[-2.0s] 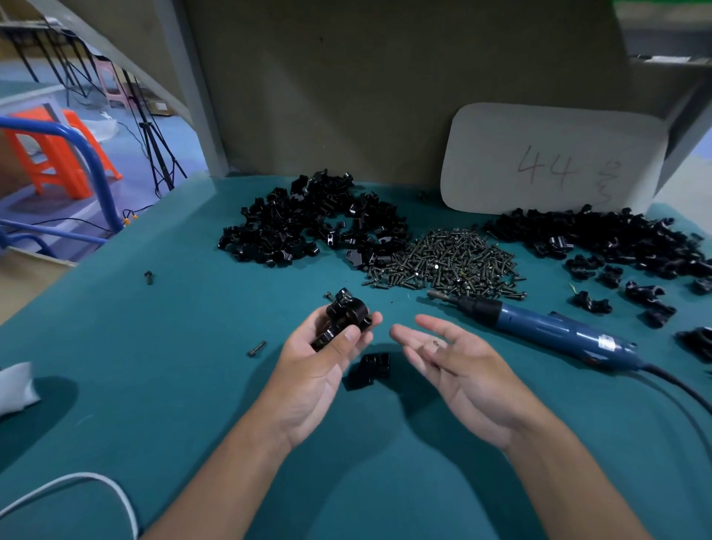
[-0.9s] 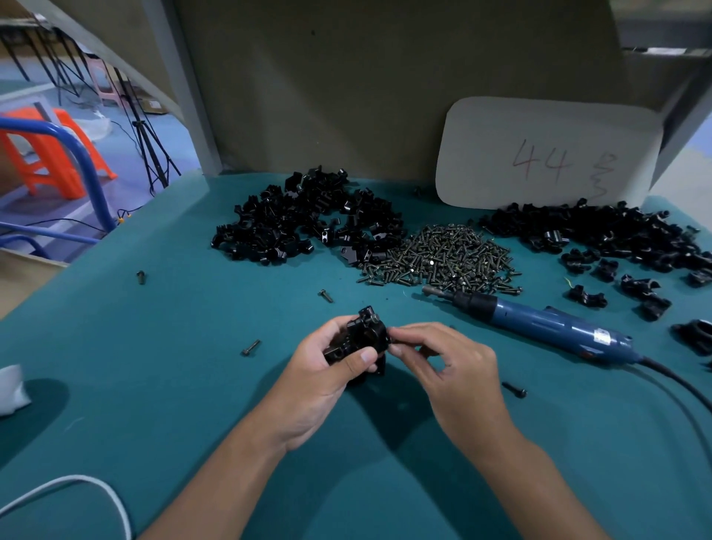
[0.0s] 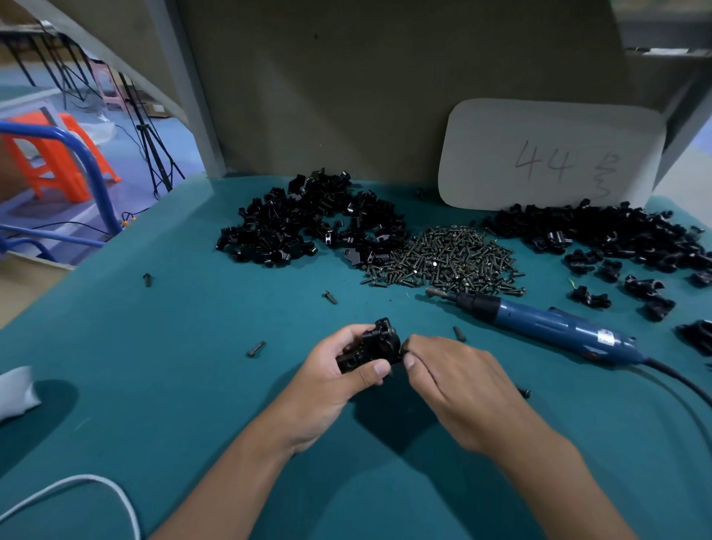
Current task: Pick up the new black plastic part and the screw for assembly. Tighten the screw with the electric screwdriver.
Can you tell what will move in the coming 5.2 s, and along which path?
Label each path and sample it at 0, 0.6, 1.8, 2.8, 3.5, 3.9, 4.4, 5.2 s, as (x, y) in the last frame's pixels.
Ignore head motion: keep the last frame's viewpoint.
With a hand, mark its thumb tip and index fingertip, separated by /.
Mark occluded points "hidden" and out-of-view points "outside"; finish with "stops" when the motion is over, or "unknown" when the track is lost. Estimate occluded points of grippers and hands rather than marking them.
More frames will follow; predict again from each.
black plastic clamp assembly: (372, 346) (363, 341) (331, 321) (353, 341) (361, 339) (370, 348) stops
black plastic bracket assembly: hidden hidden (707, 373) outside hidden hidden hidden hidden
blue electric screwdriver: (545, 325) (545, 325) (545, 325) (544, 321) (620, 297) (565, 320) (558, 324) (556, 324)
small metal screw: (395, 347) (395, 349) (361, 319) (381, 341) (390, 342) (399, 353) (398, 356) (399, 361)
left hand: (387, 363)/(386, 337) (376, 356)/(378, 331) (345, 334)/(345, 318) (372, 357)/(364, 330) (375, 354)/(369, 329) (384, 367)/(379, 339) (380, 342)/(387, 331) (390, 363)/(385, 342)
right hand: (410, 355)/(426, 375) (399, 355)/(397, 352) (689, 389)/(689, 356) (532, 290)/(556, 349) (624, 264)/(643, 264) (562, 291)/(586, 283) (559, 295)/(584, 287) (570, 287)/(585, 287)

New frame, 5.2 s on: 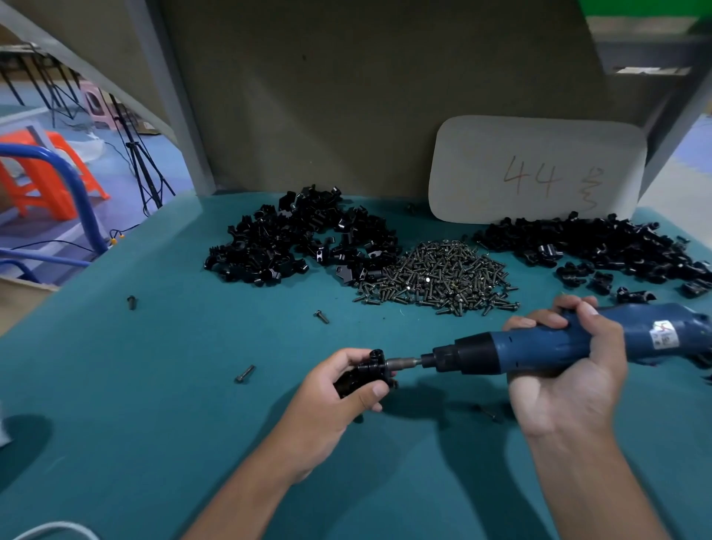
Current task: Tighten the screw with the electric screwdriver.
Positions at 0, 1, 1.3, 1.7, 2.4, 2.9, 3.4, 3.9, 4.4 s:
blue electric screwdriver: (554, 345) (548, 346) (545, 348) (541, 348) (542, 344) (577, 345) (563, 350) (560, 347) (555, 350)
left hand: (385, 387)/(379, 364) (383, 394)/(379, 372) (382, 394)/(379, 371) (381, 392)/(378, 370) (389, 392)/(382, 374) (379, 380)/(387, 373) (384, 387)/(390, 381) stops
right hand: (566, 305)/(581, 305) (563, 308)/(576, 312) (555, 310)/(571, 313) (552, 310)/(568, 313) (557, 306)/(573, 305) (609, 304)/(632, 296) (578, 304)/(598, 294) (579, 305)/(599, 297) (571, 307)/(592, 298)

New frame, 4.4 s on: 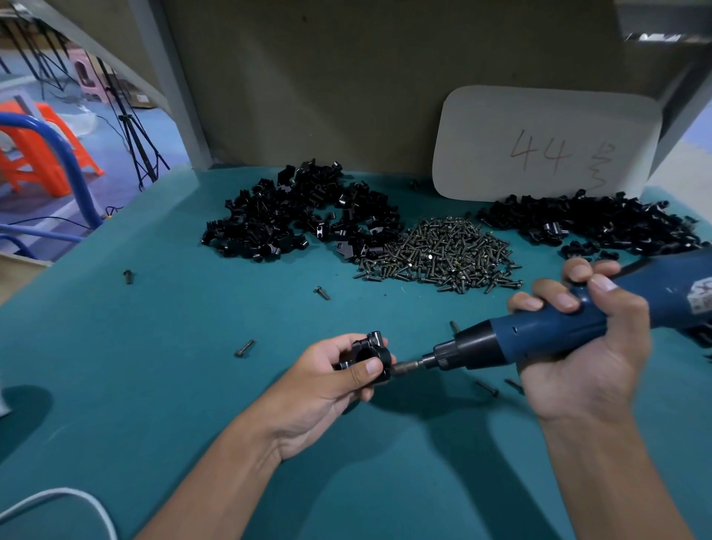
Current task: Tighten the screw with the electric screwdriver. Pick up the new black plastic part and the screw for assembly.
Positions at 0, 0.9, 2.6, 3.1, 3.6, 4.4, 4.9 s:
black plastic clamp assembly: (366, 357) (369, 359) (352, 346) (375, 367) hidden hidden hidden
blue electric screwdriver: (563, 324) (566, 325) (507, 317) stops
left hand: (380, 367)/(386, 353) (387, 367)/(387, 356) (389, 357)/(374, 331) (392, 374)/(406, 337) unknown
right hand: (581, 280)/(604, 271) (588, 284)/(609, 273) (529, 325)/(510, 356) (373, 364)/(377, 355) unknown

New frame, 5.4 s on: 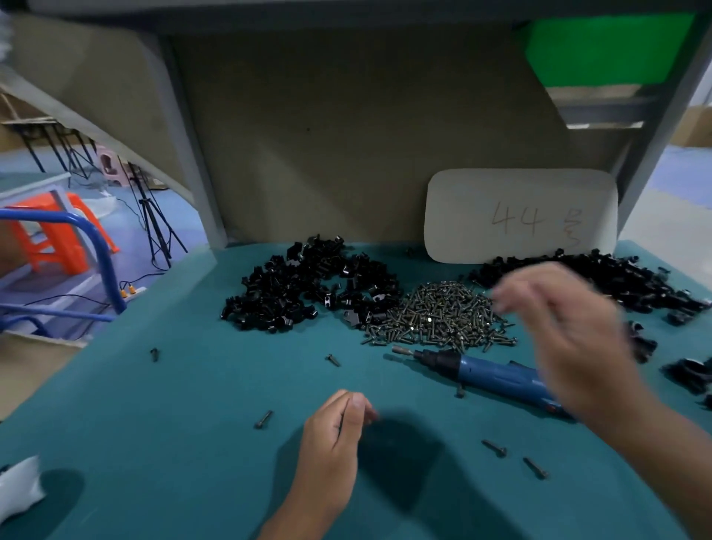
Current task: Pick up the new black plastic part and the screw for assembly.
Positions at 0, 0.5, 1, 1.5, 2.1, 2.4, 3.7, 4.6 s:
black plastic bracket body: hidden hidden (354, 308) (348, 396) (341, 381) (352, 388) (363, 388) (362, 393)
small black plastic clamp cap: hidden hidden hidden hidden (563, 315) (516, 296) (401, 382) (393, 385)

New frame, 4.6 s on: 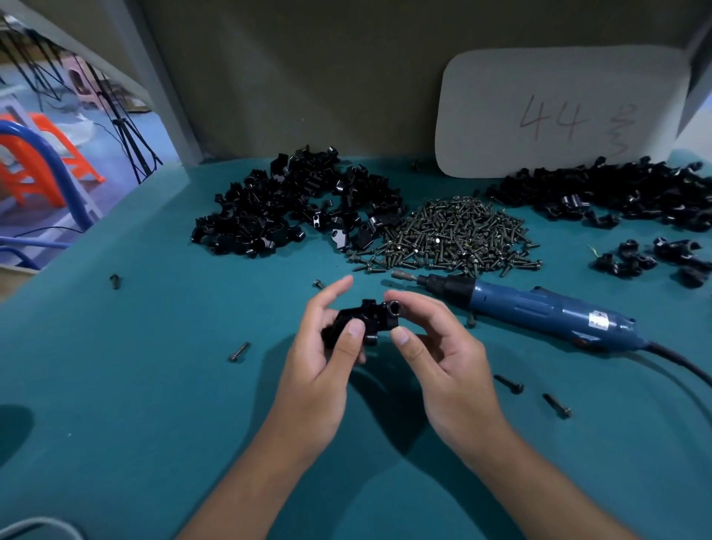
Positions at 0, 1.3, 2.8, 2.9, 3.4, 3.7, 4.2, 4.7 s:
black plastic bracket body: (350, 324) (352, 338) (354, 342) (355, 342) (354, 340) (354, 340) (349, 335) (358, 341)
small black plastic clamp cap: (389, 314) (386, 318) (382, 320) (382, 321) (379, 323) (380, 321) (373, 314) (383, 321)
small metal screw: hidden hidden hidden hidden hidden (447, 255) (413, 274) (396, 327)
left hand: (362, 324)/(361, 283) (383, 338)/(378, 312) (389, 342)/(384, 312) (400, 356)/(387, 316) (390, 353)/(372, 315) (389, 349)/(371, 315) (388, 344)/(367, 310) (392, 353)/(377, 317)
right hand: (393, 326)/(388, 293) (393, 334)/(385, 300) (388, 329)/(379, 300) (389, 330)/(380, 301) (416, 280)/(406, 251) (450, 256)/(448, 254) (421, 274)/(416, 276) (408, 325)/(402, 325)

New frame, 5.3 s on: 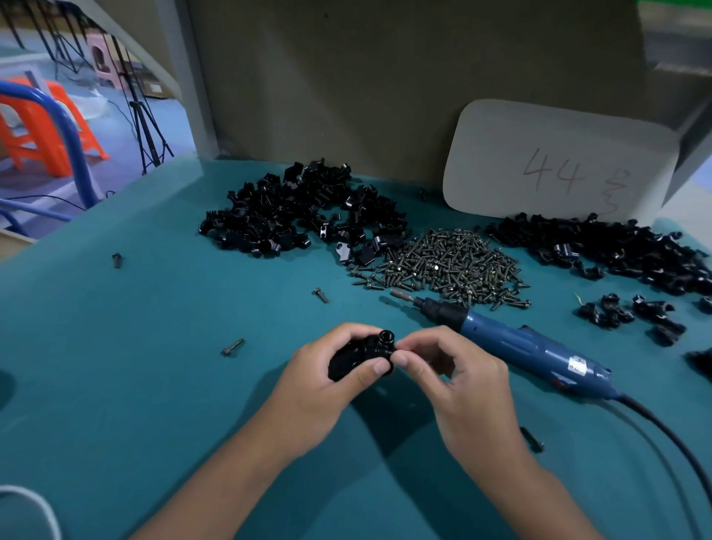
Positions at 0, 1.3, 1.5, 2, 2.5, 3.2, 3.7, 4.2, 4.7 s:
left hand: (388, 357)/(389, 334) (392, 364)/(393, 349) stops
right hand: (392, 354)/(397, 355) (397, 361)/(402, 383) (403, 359)/(406, 385) (401, 362)/(403, 381) (399, 362)/(404, 379) (401, 363)/(405, 381) (405, 356)/(411, 384) (404, 360)/(409, 381) (401, 367)/(404, 368)

